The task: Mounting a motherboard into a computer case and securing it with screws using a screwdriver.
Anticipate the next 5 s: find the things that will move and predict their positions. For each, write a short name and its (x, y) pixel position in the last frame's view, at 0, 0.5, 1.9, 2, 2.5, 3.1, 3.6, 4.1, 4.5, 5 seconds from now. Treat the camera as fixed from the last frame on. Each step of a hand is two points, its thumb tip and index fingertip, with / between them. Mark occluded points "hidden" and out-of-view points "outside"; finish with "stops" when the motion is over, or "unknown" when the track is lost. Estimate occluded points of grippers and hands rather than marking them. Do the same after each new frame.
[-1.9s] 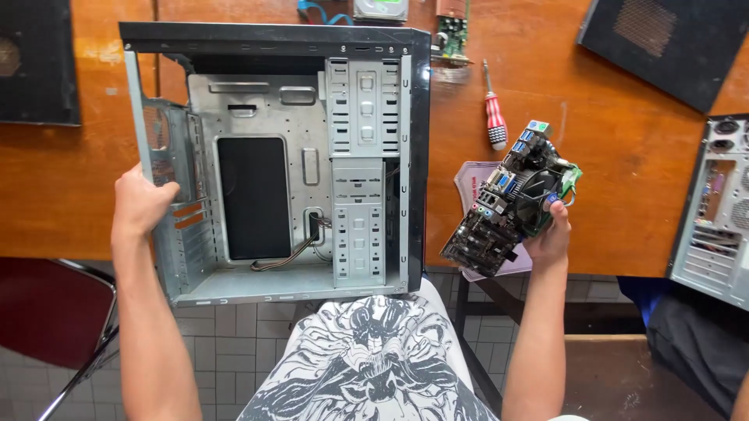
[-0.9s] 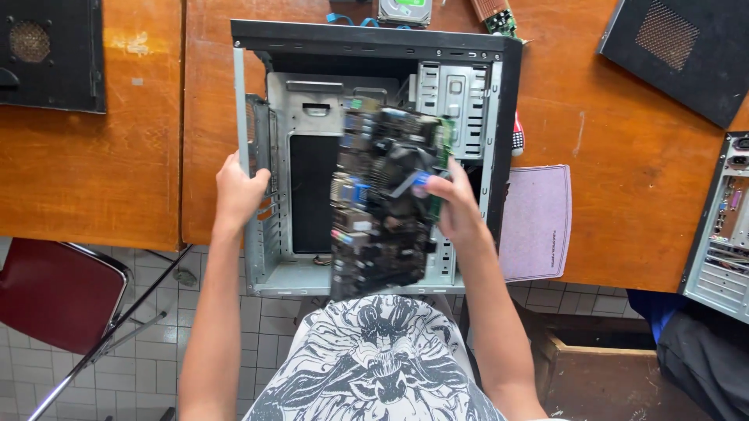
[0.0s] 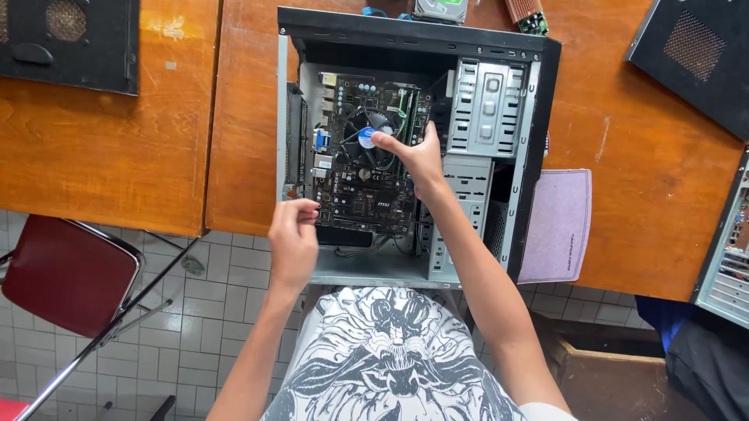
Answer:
black motherboard with CPU fan: (367, 154) (362, 160) (359, 159) (357, 159) (358, 159) (353, 161) (351, 162) (346, 164) stops
left hand: (301, 223)/(315, 207) (342, 228)/(341, 210) (339, 213)/(327, 197) (338, 211)/(326, 195) (341, 211)/(313, 199) (326, 225)/(320, 217) (328, 228)/(328, 221) (324, 219)/(318, 218) stops
right hand: (385, 141)/(417, 128) (349, 134)/(408, 126) (351, 141)/(389, 107) (350, 144)/(390, 108) (341, 145)/(400, 104) (339, 146)/(400, 104) (335, 151)/(394, 106) (329, 154)/(390, 108) stops

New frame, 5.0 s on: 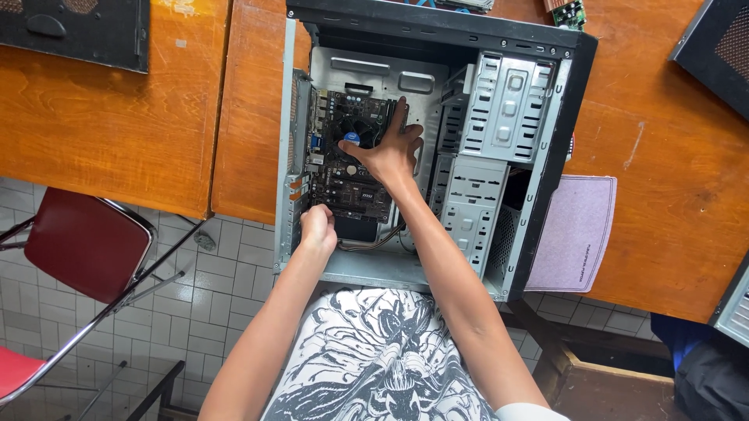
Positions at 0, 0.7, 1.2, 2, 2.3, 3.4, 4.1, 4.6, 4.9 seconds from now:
left hand: (332, 214)/(322, 207) (332, 212)/(322, 208) (331, 214)/(319, 211) (327, 218)/(320, 212) (335, 218)/(330, 212) (324, 156)/(339, 140) (329, 148)/(332, 138) (258, 126)/(266, 117) (284, 151)/(303, 162)
right hand: (336, 143)/(408, 100) (343, 148)/(407, 102) (340, 148)/(402, 104) (339, 151)/(398, 111) (339, 154)/(398, 115) (338, 155)/(401, 116) (338, 149)/(401, 114) (356, 142)/(403, 117) (371, 144)/(403, 140)

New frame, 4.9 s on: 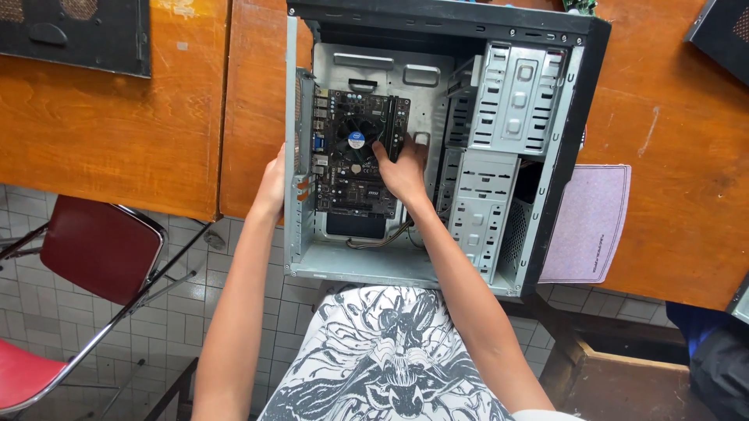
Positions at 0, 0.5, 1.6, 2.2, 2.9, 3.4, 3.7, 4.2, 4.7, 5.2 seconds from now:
open black computer case: (440, 143) (440, 143) (412, 153) (398, 157) (388, 157) (396, 155) (398, 156) (406, 154) (415, 157) (434, 159)
screwdriver with red and white striped handle: (590, 124) (590, 124) (590, 124) (581, 107) (594, 126) (579, 138) (574, 138) (550, 140) (645, 169) (486, 233)
left hand: (287, 150)/(308, 160) (290, 144)/(307, 160) (320, 133)/(306, 117) (295, 139)/(293, 136) (291, 141)/(288, 135) (308, 145)/(299, 137) (311, 145)/(300, 138) (318, 145)/(304, 133) (318, 150)/(300, 121) (447, 214)/(457, 210)
right hand: (375, 139)/(408, 133) (377, 138)/(405, 136) (564, 202)/(561, 191) (560, 118)/(577, 114) (566, 134)/(568, 131) (544, 143)/(559, 137) (547, 144)/(559, 139) (535, 141)/(541, 147) (595, 155)/(613, 154) (440, 229)/(455, 217)

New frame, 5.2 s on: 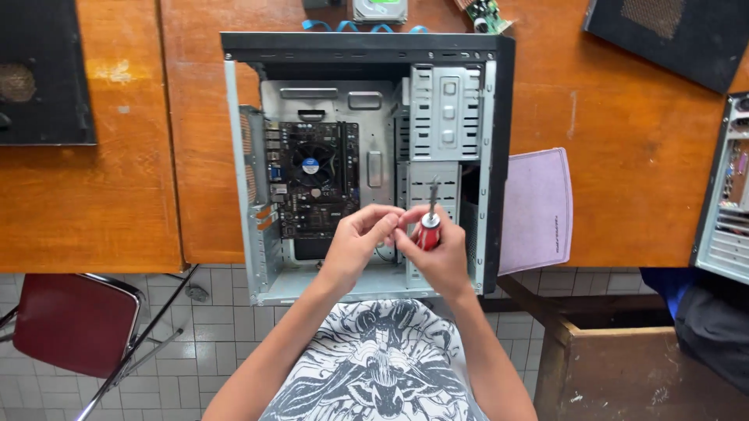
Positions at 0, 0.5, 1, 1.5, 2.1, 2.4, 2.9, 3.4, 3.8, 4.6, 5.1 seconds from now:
screwdriver with red and white striped handle: (429, 226) (378, 245) (393, 251) (400, 252) (398, 253) (390, 252) (394, 225) (393, 246) (381, 223) (372, 212) (373, 208)
small metal screw: hidden hidden (343, 208) (352, 213) (350, 218) (345, 218) (344, 187) hidden hidden hidden hidden
left hand: (396, 216)/(407, 211) (340, 221)/(338, 206) (339, 200)/(339, 189) (348, 207)/(346, 195) (345, 211)/(346, 200) (338, 211)/(340, 201) (336, 184)/(334, 166) (340, 237)/(366, 209) (353, 201)/(363, 180) stops
right hand: (393, 231)/(404, 218) (381, 262)/(374, 239) (396, 269)/(391, 235) (401, 269)/(396, 235) (403, 269)/(397, 236) (404, 271)/(393, 237) (421, 252)/(443, 231) (401, 260)/(413, 247) (386, 237)/(392, 225) (379, 223)/(379, 208) (380, 219)/(382, 204)

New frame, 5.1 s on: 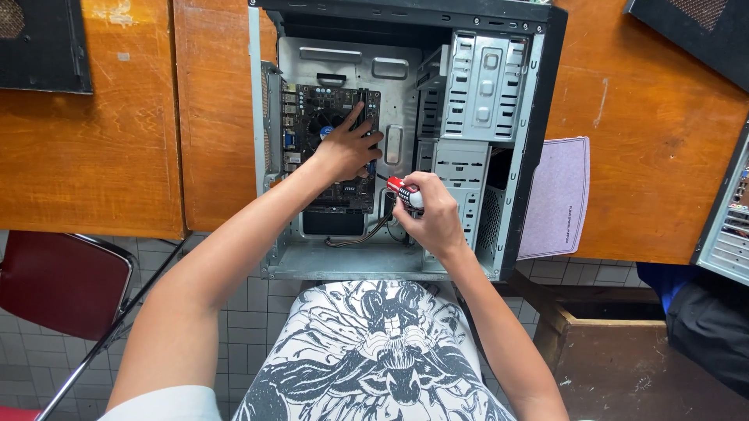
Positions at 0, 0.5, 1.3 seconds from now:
screwdriver with red and white striped handle: (397, 187) (394, 187) (374, 192)
right hand: (398, 198)/(402, 183) (396, 198)/(399, 183) (373, 204)/(369, 186)

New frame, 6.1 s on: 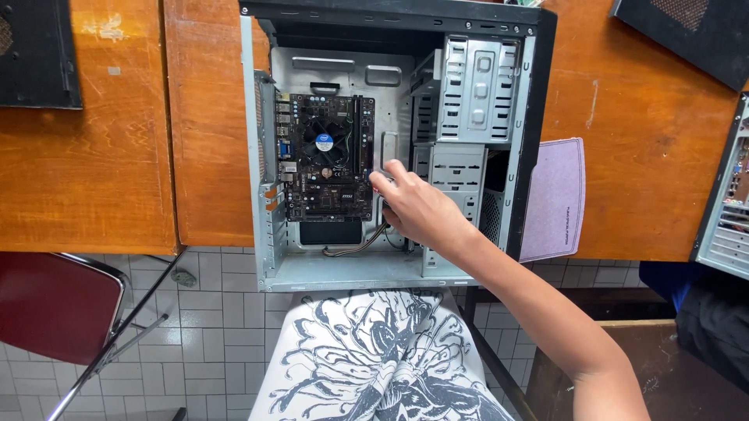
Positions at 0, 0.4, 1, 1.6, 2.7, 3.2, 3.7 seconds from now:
screwdriver with red and white striped handle: (378, 182) (380, 186) (378, 190) (375, 194) (370, 193) (386, 194) (402, 192)
right hand: (392, 207)/(379, 185) (391, 212)/(377, 188) (388, 211)/(380, 183) (378, 210)/(376, 187) (379, 211)/(367, 194) (372, 209)/(380, 194) (401, 207)/(401, 183)

